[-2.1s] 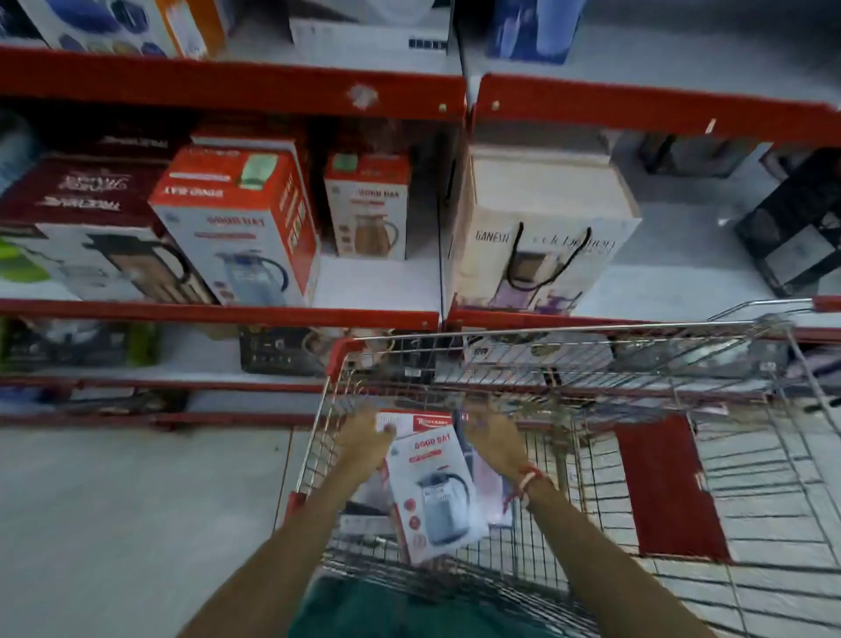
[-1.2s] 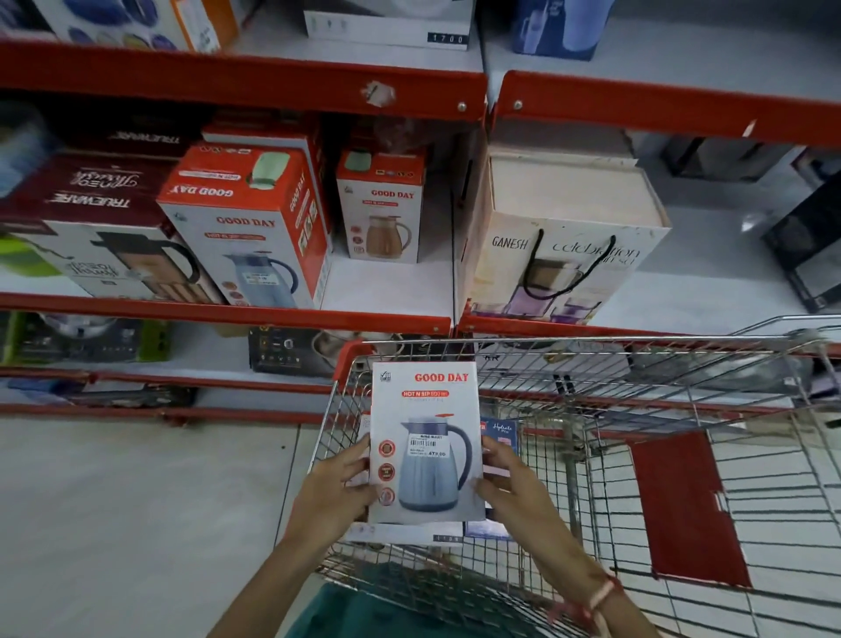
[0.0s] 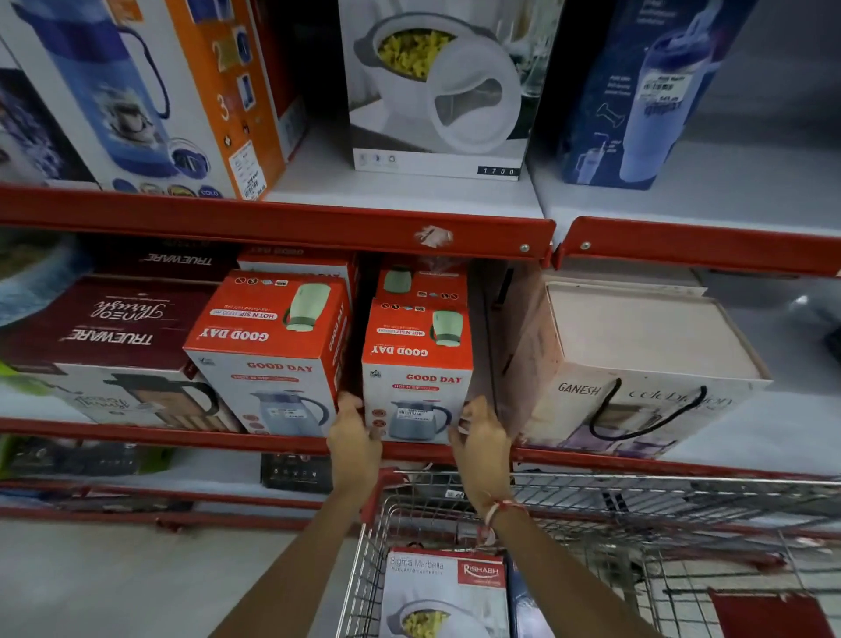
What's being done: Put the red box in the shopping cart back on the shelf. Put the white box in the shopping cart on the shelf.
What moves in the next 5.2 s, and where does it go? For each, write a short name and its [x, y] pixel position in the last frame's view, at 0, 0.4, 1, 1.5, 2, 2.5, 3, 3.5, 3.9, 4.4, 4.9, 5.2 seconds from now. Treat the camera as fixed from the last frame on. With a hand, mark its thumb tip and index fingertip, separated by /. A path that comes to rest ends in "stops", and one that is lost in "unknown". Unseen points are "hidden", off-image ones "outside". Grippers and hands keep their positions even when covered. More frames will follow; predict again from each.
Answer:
white Rishabh casserole box: [444, 601] [444, 601] outside [446, 637] [475, 619] outside [497, 605] [461, 512] [493, 272] [450, 15] [443, 78] [444, 65]
left hand: [374, 428]/[362, 408] [379, 429]/[364, 411] [417, 624]/[403, 583] outside outside/[403, 615] outside outside/[376, 562] [336, 526]/[329, 446] [309, 364]/[274, 258] [335, 116]/[281, 55] [348, 161]/[309, 111] [341, 161]/[320, 122]
right hand: [451, 427]/[463, 417] [450, 431]/[463, 426] outside/[497, 632] outside outside/[543, 616] outside/[585, 614] [589, 612]/[603, 547] [572, 528]/[613, 495] [655, 325]/[717, 267] [567, 101]/[609, 59] [538, 143]/[566, 111] [555, 154]/[576, 122]

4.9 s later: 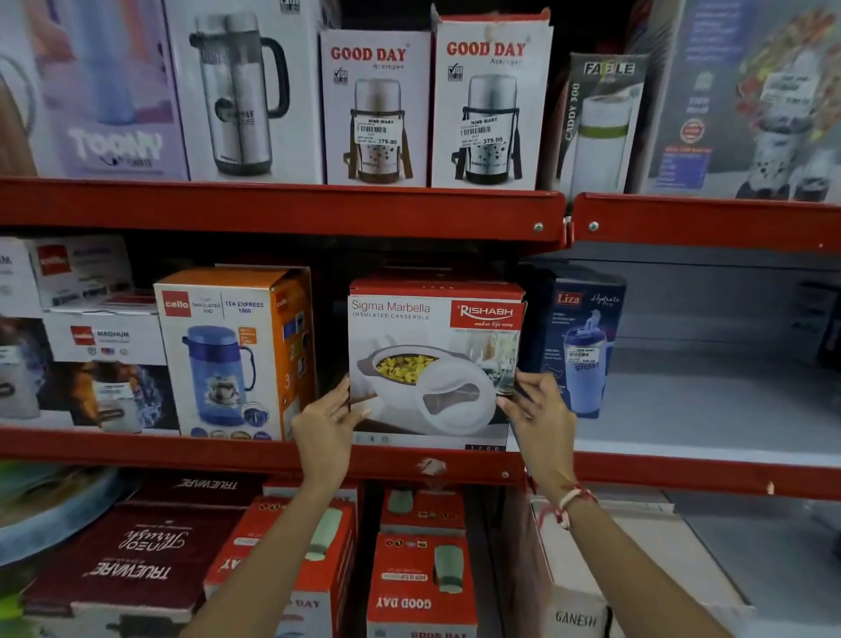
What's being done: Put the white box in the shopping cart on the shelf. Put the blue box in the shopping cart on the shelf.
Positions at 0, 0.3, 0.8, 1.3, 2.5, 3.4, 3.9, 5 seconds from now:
blue Liza tumbler box: outside outside outside outside outside outside [656, 401] [604, 366]
left hand: [368, 415]/[345, 382] [366, 420]/[353, 394] outside outside outside outside/[534, 623] [628, 462]/[585, 389] [435, 388]/[402, 353]
right hand: [501, 402]/[515, 383] [510, 416]/[520, 395] outside outside outside outside [696, 435]/[716, 406] [536, 420]/[553, 367]

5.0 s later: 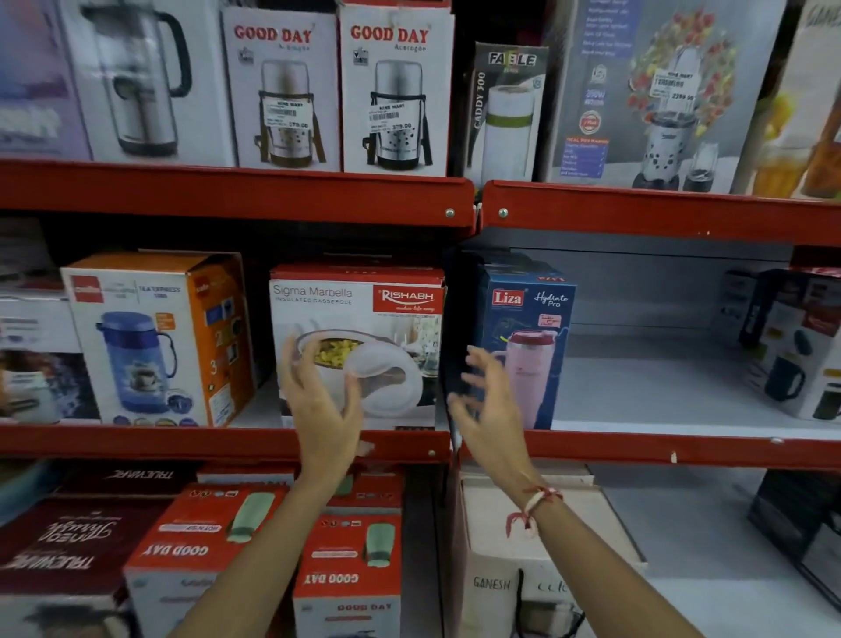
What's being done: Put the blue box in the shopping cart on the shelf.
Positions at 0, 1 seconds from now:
left hand: [352, 370]/[320, 337] [424, 398]/[425, 371]
right hand: [452, 399]/[469, 348] [511, 402]/[538, 364]

